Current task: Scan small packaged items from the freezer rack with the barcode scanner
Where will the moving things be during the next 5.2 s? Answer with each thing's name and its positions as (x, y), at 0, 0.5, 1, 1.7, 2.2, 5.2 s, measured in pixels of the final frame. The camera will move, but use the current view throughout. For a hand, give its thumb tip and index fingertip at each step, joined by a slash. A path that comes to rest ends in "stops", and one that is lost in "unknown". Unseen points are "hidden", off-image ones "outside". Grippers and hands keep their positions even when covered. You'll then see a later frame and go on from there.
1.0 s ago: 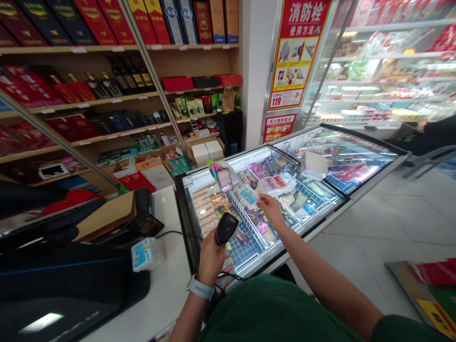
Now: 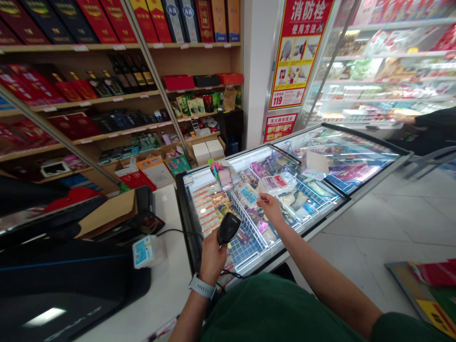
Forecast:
black handheld barcode scanner: (229, 228) (229, 228) (229, 228) (229, 229) (229, 229) (190, 247)
small clear box with blue label: (248, 196) (247, 195) (248, 196) (248, 196) (248, 196) (143, 251)
left hand: (223, 241)/(226, 227) (223, 241)/(227, 228) (223, 243)/(226, 228) (223, 242)/(226, 228) (224, 242)/(226, 228) (192, 258)/(187, 244)

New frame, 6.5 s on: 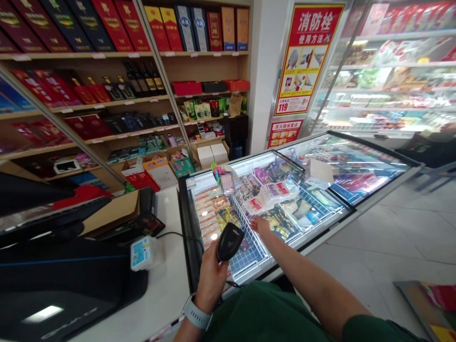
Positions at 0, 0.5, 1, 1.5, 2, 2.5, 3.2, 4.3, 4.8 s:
small clear box with red label: (254, 203) (254, 203) (254, 203) (253, 212) (257, 217) (254, 216) (256, 211) (251, 206) (252, 205)
right hand: (255, 214)/(253, 216) (256, 207)/(257, 213) (255, 209)/(255, 211) (259, 213)/(258, 213) (263, 215)/(263, 215) (257, 219)/(257, 214) (259, 218)/(259, 215) (259, 213)/(260, 209) (261, 211)/(262, 207)

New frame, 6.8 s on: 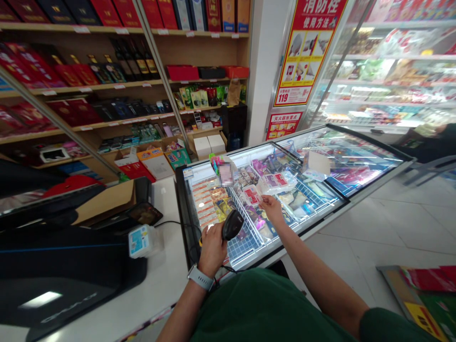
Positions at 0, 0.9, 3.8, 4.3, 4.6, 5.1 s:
black handheld barcode scanner: (232, 225) (231, 224) (204, 231) (222, 228) (229, 226) (236, 223)
small clear box with red label: (251, 196) (251, 197) (170, 237) stops
left hand: (222, 239)/(228, 224) (222, 238)/(227, 224) (201, 245)/(200, 227) (218, 240)/(219, 224) (224, 239)/(225, 222) (230, 236)/(230, 220)

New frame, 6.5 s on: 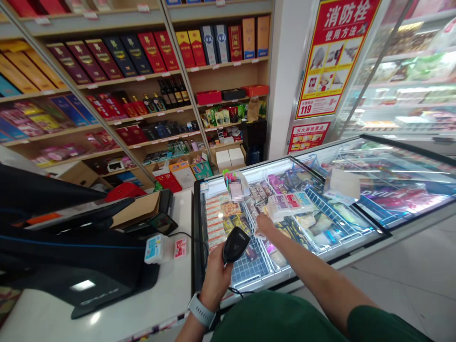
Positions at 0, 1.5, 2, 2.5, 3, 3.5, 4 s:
black handheld barcode scanner: (235, 245) (224, 242) (222, 224) (236, 241) stops
small clear box with pale label: (260, 233) (267, 230) (267, 230) (265, 225) (263, 221) (259, 218) (258, 211)
left hand: (230, 259)/(233, 242) (220, 256)/(222, 238) (217, 240)/(217, 223) (232, 255)/(233, 239) stops
right hand: (258, 234)/(258, 220) (277, 236)/(276, 234) (277, 235)/(275, 233) (274, 232)/(273, 230) (272, 225)/(270, 222) (268, 220)/(267, 218) (268, 215)/(267, 213)

